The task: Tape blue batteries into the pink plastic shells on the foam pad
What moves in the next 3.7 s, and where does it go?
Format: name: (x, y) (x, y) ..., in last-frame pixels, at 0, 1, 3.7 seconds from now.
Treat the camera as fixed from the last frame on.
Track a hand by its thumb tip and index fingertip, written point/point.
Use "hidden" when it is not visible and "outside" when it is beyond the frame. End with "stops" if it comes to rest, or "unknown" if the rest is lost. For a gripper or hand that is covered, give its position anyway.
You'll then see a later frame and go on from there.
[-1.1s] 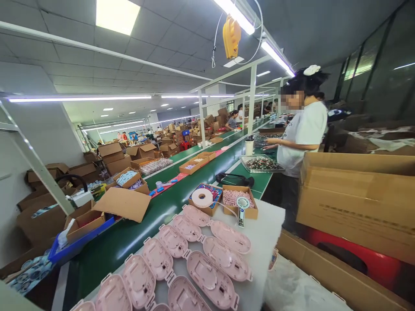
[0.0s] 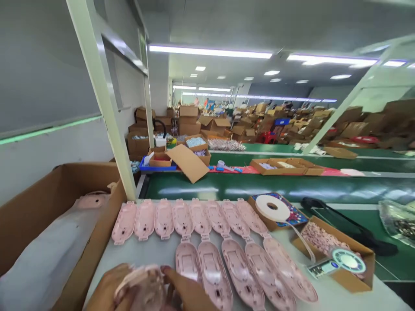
pink plastic shell: (154, 289) (155, 280) (166, 272)
pink plastic shell: (132, 287) (132, 279) (144, 266)
left hand: (136, 283)/(141, 274) (135, 273)/(135, 258) unknown
right hand: outside/(155, 278) (152, 306)/(152, 280) outside

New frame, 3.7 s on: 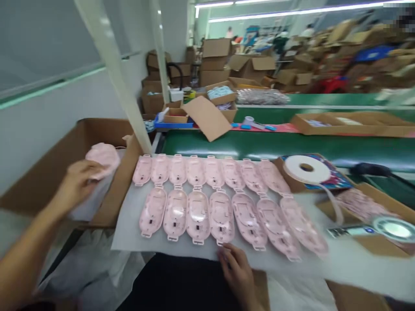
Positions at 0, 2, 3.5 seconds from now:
white tape roll: (307, 168) (217, 233) hidden
right hand: (222, 252)/(219, 249) (241, 259)/(242, 247) (304, 161)/(299, 161)

